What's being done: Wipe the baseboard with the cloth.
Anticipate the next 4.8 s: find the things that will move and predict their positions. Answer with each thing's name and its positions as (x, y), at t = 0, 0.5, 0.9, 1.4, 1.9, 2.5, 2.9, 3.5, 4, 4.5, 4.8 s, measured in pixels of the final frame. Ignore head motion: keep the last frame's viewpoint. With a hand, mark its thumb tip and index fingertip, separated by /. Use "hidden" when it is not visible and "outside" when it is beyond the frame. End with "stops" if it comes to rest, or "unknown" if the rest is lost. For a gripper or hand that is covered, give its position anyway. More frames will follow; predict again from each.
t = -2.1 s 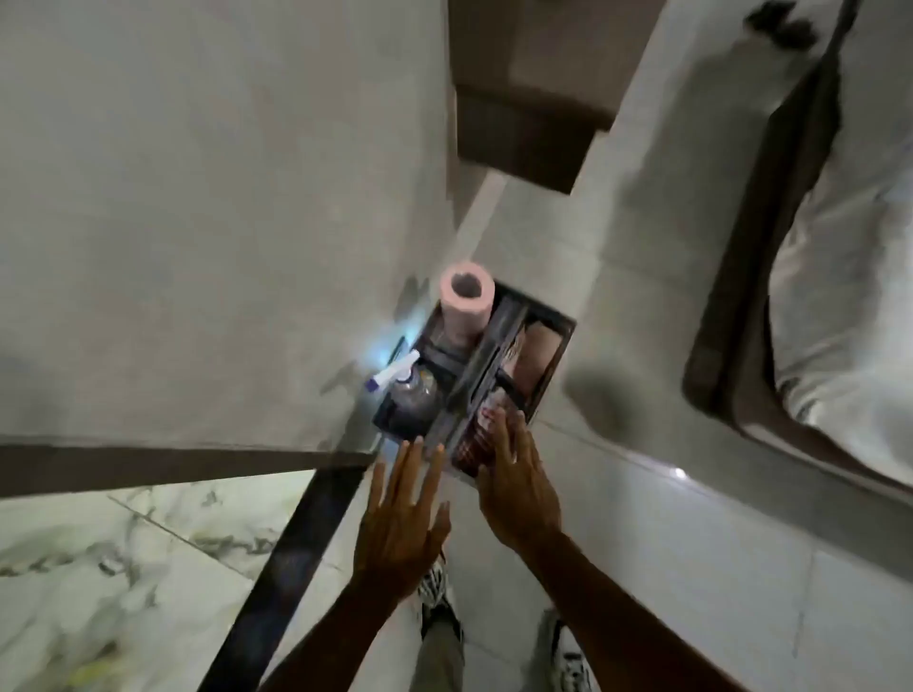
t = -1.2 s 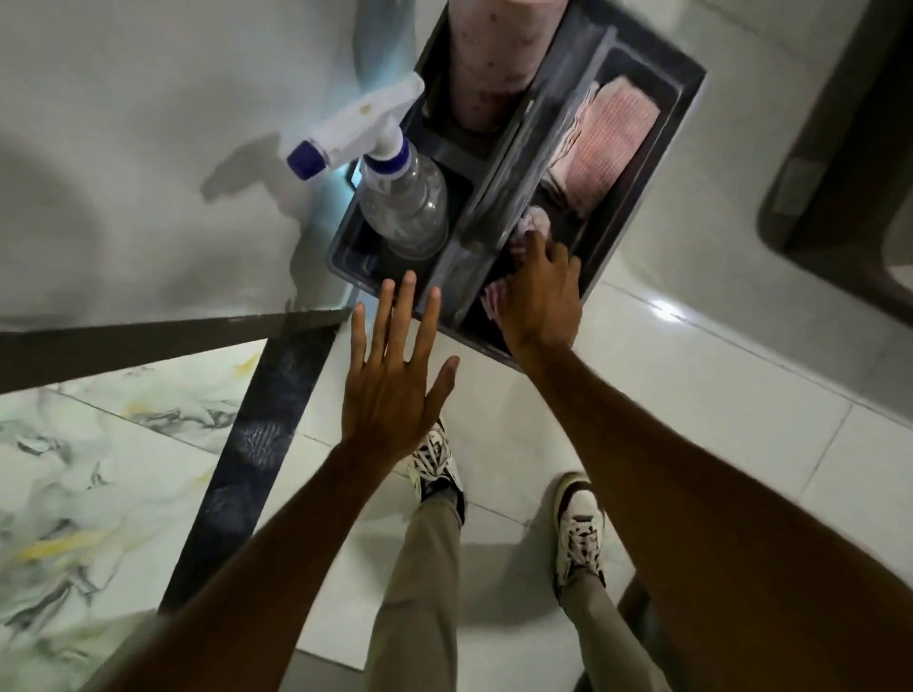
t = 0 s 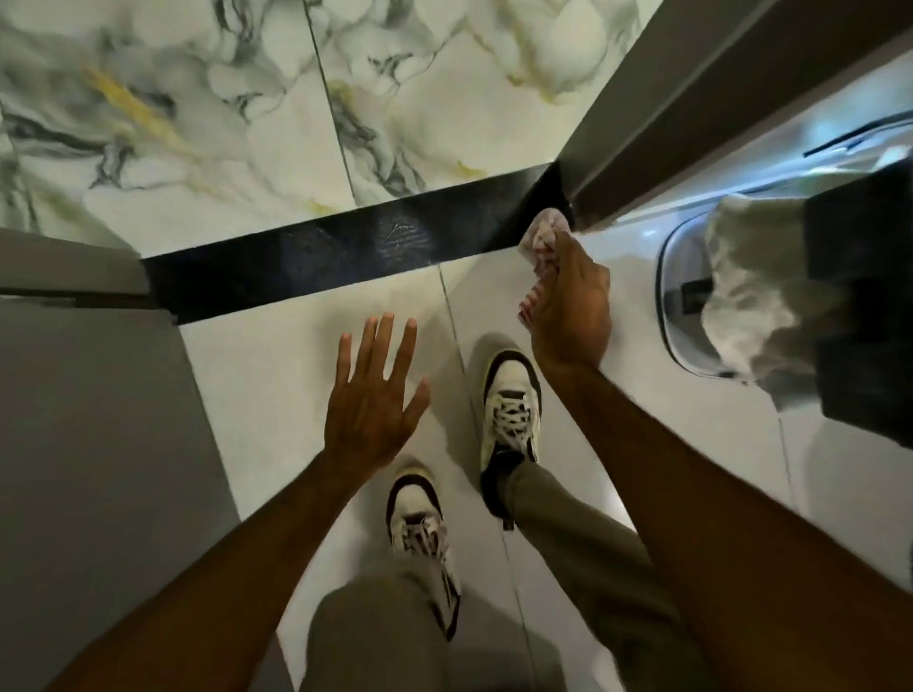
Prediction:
crumpled pink striped cloth: (544, 254) (503, 199) (518, 221) (514, 230) (512, 227) (497, 222) (440, 249) (425, 240) (379, 261) (313, 285) (247, 253)
left hand: (433, 379)/(409, 324) (413, 328)/(406, 291) (413, 326)/(406, 292) (411, 325)/(402, 289) (402, 319)/(387, 284) (396, 326)/(381, 293) (366, 338)/(349, 309) (345, 342)/(322, 316) (326, 351)/(301, 329) (301, 359)/(274, 340) (291, 358)/(262, 341)
right hand: (509, 297)/(557, 232) (491, 221)/(502, 193) (504, 254)/(516, 221) (504, 262)/(516, 227) (498, 256)/(513, 225) (474, 235)/(504, 212) (437, 276)/(438, 248) (421, 268)/(426, 237) (383, 288)/(373, 257) (332, 311)/(309, 287) (261, 280)/(241, 248)

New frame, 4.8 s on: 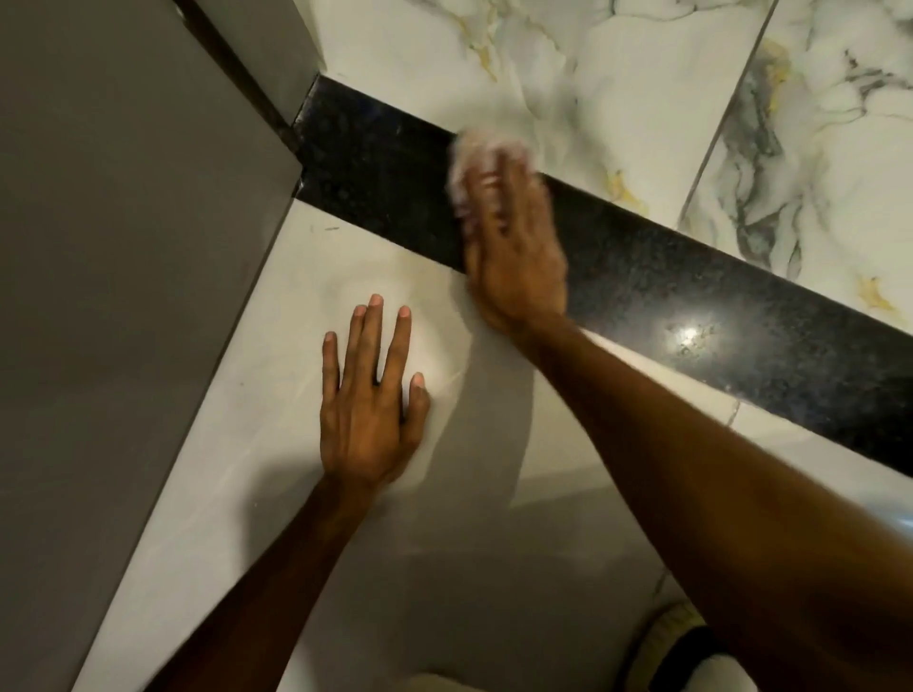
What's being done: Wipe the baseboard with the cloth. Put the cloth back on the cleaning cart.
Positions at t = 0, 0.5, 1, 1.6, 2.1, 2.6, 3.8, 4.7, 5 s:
crumpled pink striped cloth: (486, 171) (403, 144) (405, 118) (560, 229) (754, 294) (877, 357) outside (757, 629) hidden
left hand: (415, 369)/(393, 310) (392, 356)/(357, 304) (389, 352)/(349, 301) (477, 387)/(460, 324) (567, 438)/(582, 371) (707, 449)/(726, 385) (710, 441)/(734, 383) (700, 433)/(721, 344) unknown
right hand: (470, 226)/(484, 158) (395, 205)/(396, 134) (398, 176)/(401, 104) (542, 286)/(555, 219) (709, 343)/(751, 288) (825, 390)/(895, 346) (905, 481)/outside outside/(756, 618) unknown

